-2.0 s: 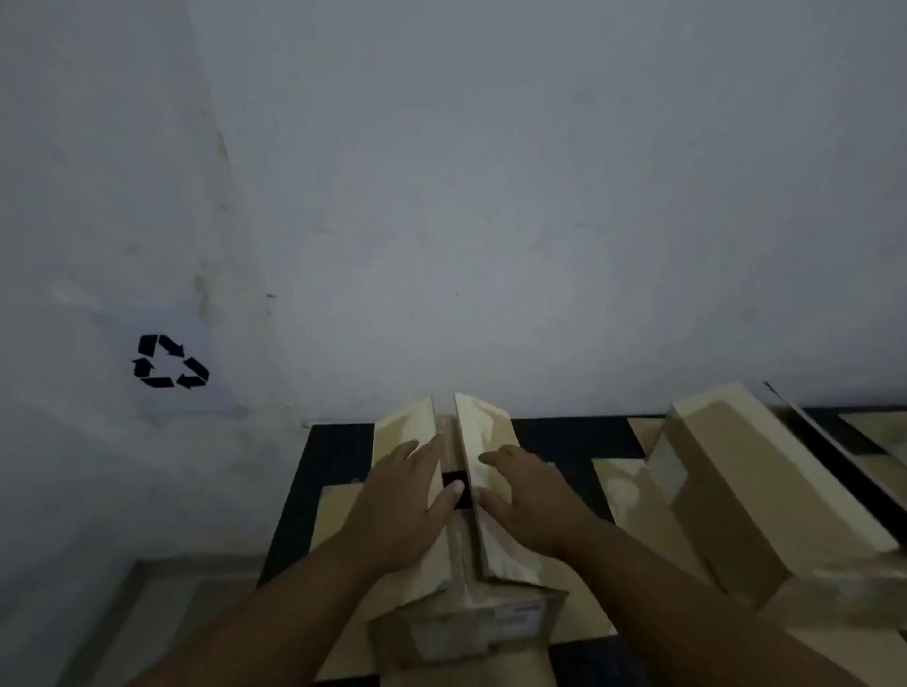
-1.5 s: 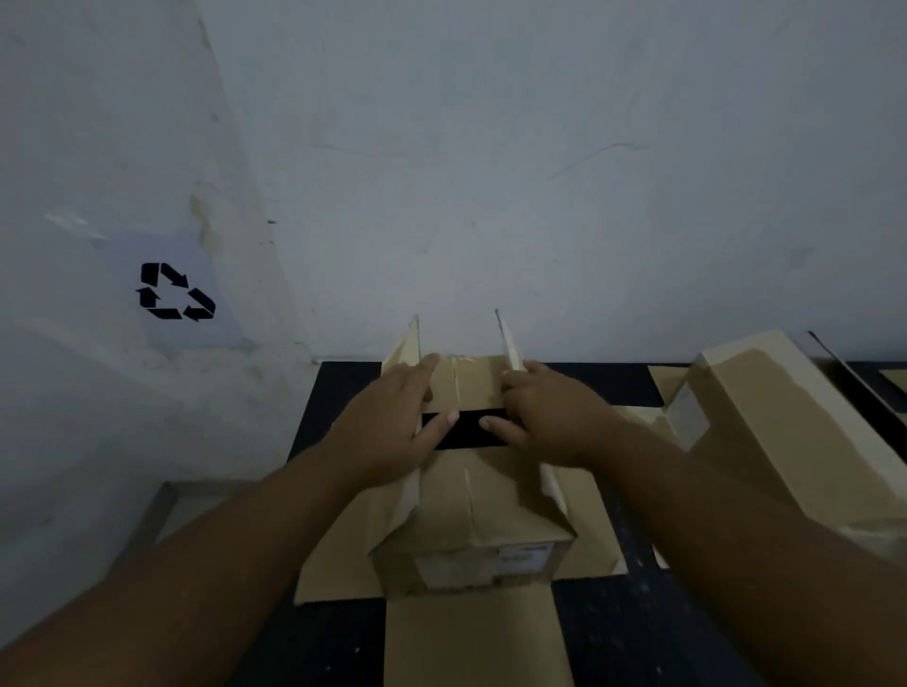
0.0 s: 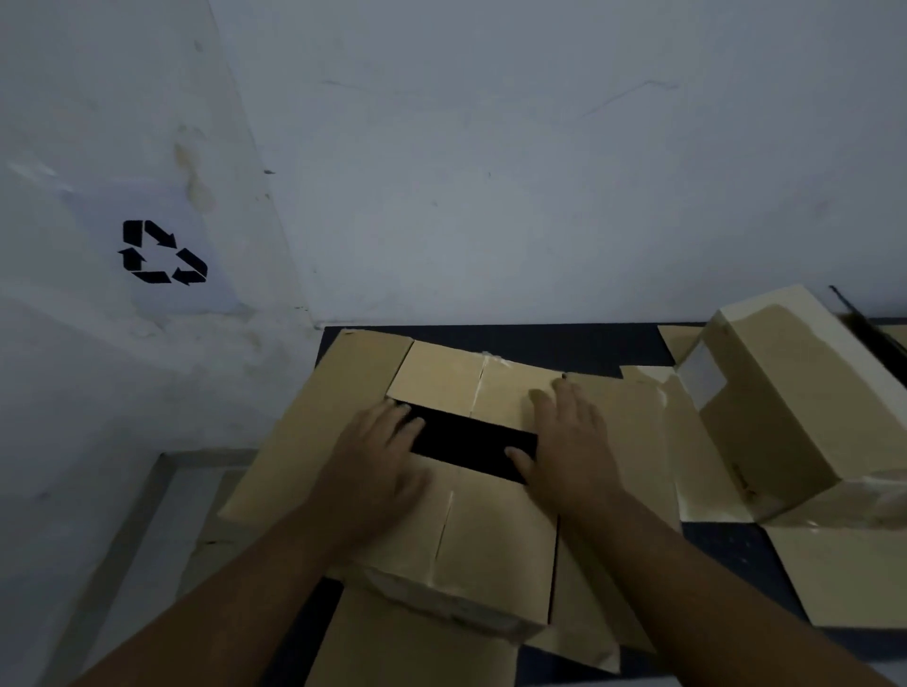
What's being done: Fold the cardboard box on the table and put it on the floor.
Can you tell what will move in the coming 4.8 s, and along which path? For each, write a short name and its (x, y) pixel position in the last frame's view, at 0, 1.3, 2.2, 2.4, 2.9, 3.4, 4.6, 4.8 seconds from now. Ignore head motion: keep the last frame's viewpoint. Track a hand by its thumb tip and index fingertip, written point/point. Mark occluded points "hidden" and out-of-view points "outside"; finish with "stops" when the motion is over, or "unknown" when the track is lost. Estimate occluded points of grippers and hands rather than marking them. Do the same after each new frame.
brown cardboard box with barcode label: (461, 489) (429, 425) (420, 409) (420, 409) (438, 416) (406, 341) (477, 497) (479, 493)
left hand: (428, 466)/(418, 422) (374, 381)/(323, 361) (360, 327)/(342, 313) (359, 324)/(344, 315) (382, 342)/(372, 325) (393, 233)/(338, 177) (463, 476)/(443, 438) (435, 467)/(416, 430)
right hand: (506, 444)/(529, 391) (486, 318)/(532, 335) (478, 379)/(478, 310) (464, 385)/(471, 291) (413, 331)/(424, 325) (464, 192)/(501, 237) (479, 468)/(496, 428) (518, 458)/(542, 425)

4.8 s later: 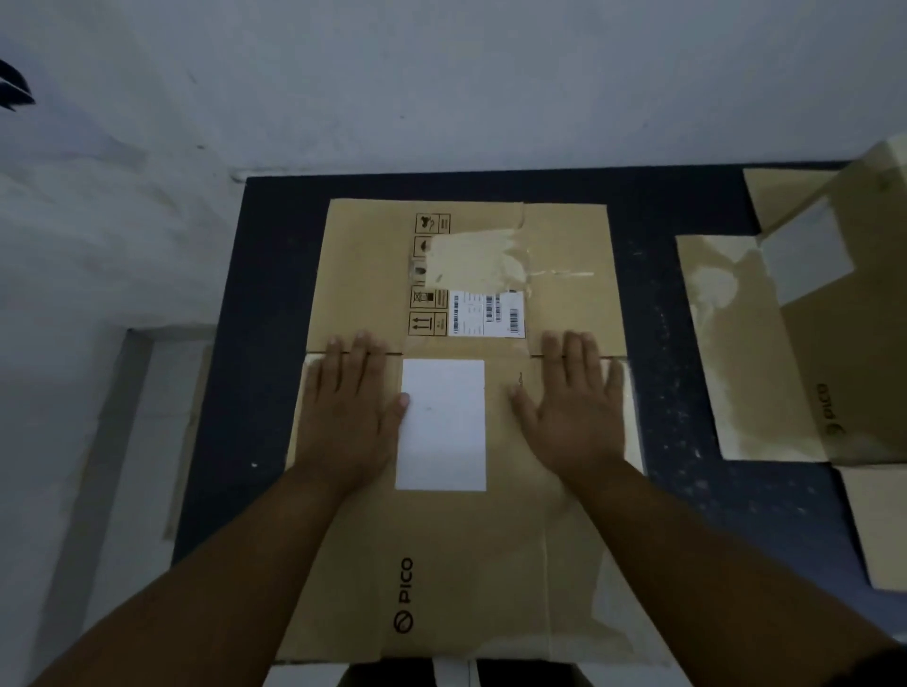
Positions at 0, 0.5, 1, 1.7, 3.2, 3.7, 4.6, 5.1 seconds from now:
brown cardboard box with barcode label: (461, 425) (464, 435) (479, 461) (194, 660) outside outside (188, 454) (212, 452)
left hand: (402, 392)/(376, 338) (374, 392)/(322, 365) (347, 390)/(309, 404) outside/(0, 547) outside outside (133, 422)/(135, 429) (164, 439)/(165, 432)
right hand: (516, 380)/(555, 331) (583, 398)/(629, 374) (626, 374)/(628, 389) (465, 413)/(472, 434) outside (46, 355)/(75, 384) (271, 420)/(276, 432) (280, 437)/(295, 422)

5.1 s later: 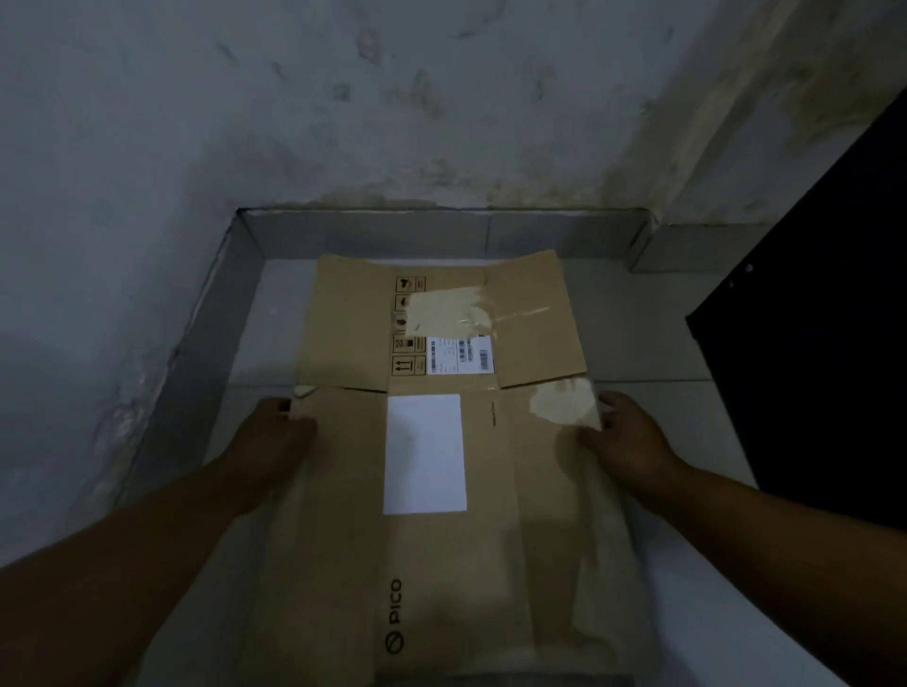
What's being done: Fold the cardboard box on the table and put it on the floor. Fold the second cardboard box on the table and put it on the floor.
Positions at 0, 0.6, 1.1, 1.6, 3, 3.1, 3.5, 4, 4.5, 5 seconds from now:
brown cardboard box with barcode label: (439, 456) (434, 434) (439, 430) (531, 378) (531, 378) (531, 378) (531, 378) (531, 378) hidden hidden
left hand: (308, 426)/(307, 411) (313, 422)/(288, 388) (361, 411)/(344, 385) outside unknown
right hand: (576, 429)/(593, 398) (576, 434)/(567, 406) (549, 403)/(555, 383) (696, 45)/(677, 101) unknown

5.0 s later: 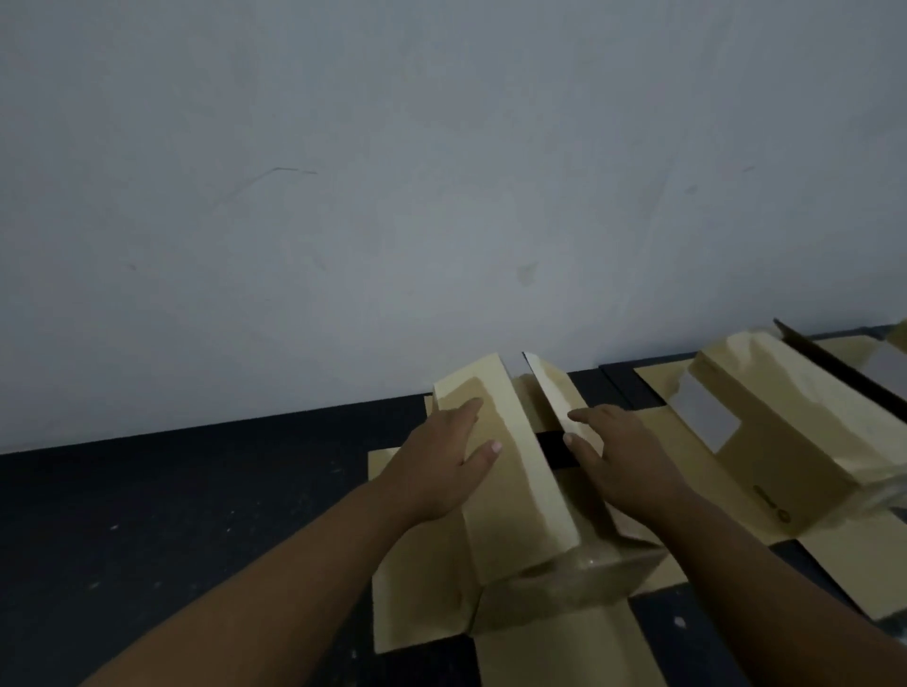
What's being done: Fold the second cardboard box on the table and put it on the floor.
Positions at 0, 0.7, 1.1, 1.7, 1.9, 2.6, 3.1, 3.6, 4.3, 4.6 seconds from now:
brown cardboard box with square white label: (522, 503) (530, 508) (514, 504) (482, 532) (485, 529) (460, 521) (451, 520) (453, 527) (446, 518) (447, 513)
left hand: (498, 439)/(479, 394) (546, 392)/(503, 354) (486, 429)/(446, 438) (427, 470)/(440, 474) (447, 463)/(441, 453) (453, 473)/(417, 475) (457, 476)/(403, 459) (416, 442)/(350, 457) (389, 408)/(357, 407) (391, 416)/(369, 421)
right hand: (567, 433)/(568, 411) (588, 412)/(602, 422) (595, 426)/(614, 424) (574, 474)/(582, 469) (548, 460)/(571, 406) (509, 385)/(511, 394) (491, 385)/(515, 393) (522, 410)/(541, 414) (526, 482)/(491, 412) (514, 484)/(478, 418)

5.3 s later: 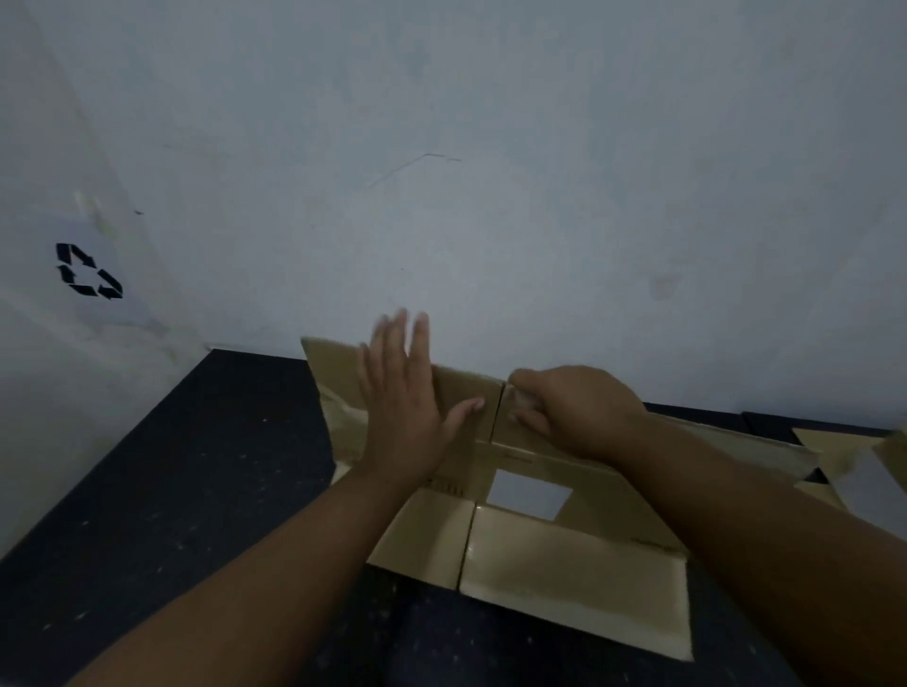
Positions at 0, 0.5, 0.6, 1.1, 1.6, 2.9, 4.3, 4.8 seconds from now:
brown cardboard box with square white label: (517, 496) (474, 414) (454, 444) (525, 568) (515, 577) (511, 631) outside outside
left hand: (481, 394)/(422, 319) (548, 313)/(527, 248) (557, 357)/(545, 302) (541, 568)/(522, 502) (452, 541)/(434, 500) (416, 570)/(369, 564) outside outside
right hand: (512, 407)/(521, 404) (575, 322)/(570, 319) (584, 367)/(576, 366) (627, 531)/(640, 532) (550, 545)/(563, 504) (620, 572)/(626, 574) (25, 525)/(47, 524) outside

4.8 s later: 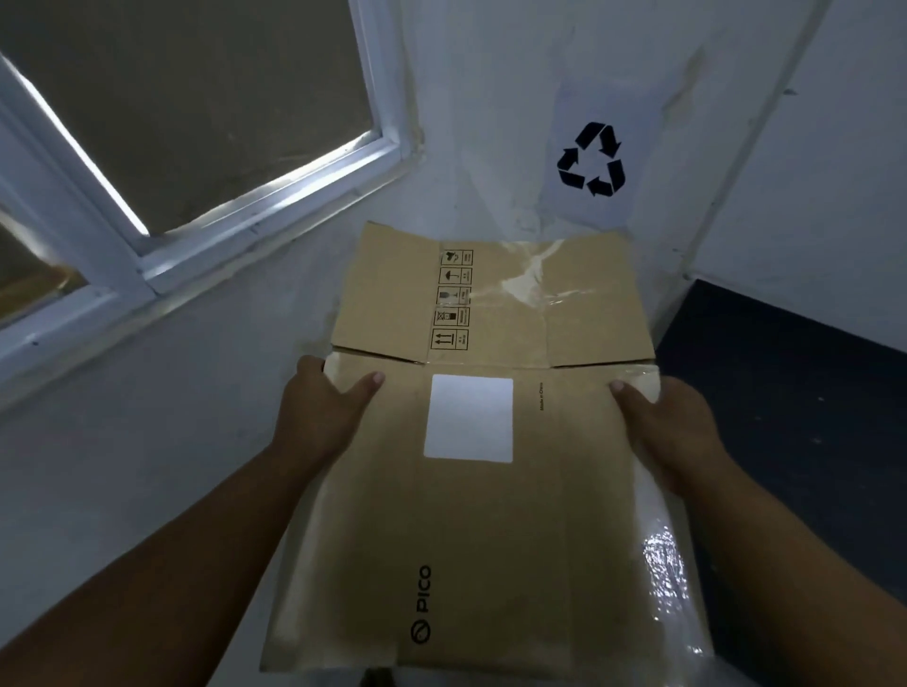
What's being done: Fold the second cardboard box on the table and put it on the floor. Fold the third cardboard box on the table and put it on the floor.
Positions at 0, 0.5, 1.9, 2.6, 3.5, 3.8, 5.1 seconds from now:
brown cardboard box with square white label: (486, 432) (434, 355) (469, 431) (477, 452) (477, 435) (475, 432) (433, 345)
left hand: (379, 370)/(336, 368) (374, 286)/(344, 280) (450, 396)/(439, 389) (444, 417)/(443, 413) (445, 407)/(442, 398) (450, 406)/(444, 393) (460, 295)/(460, 310)
right hand: (617, 378)/(619, 390) (552, 344)/(557, 360) (521, 445)/(521, 452) (510, 472)/(525, 467) (508, 454)/(532, 452) (510, 449)/(521, 443) (508, 321)/(508, 332)

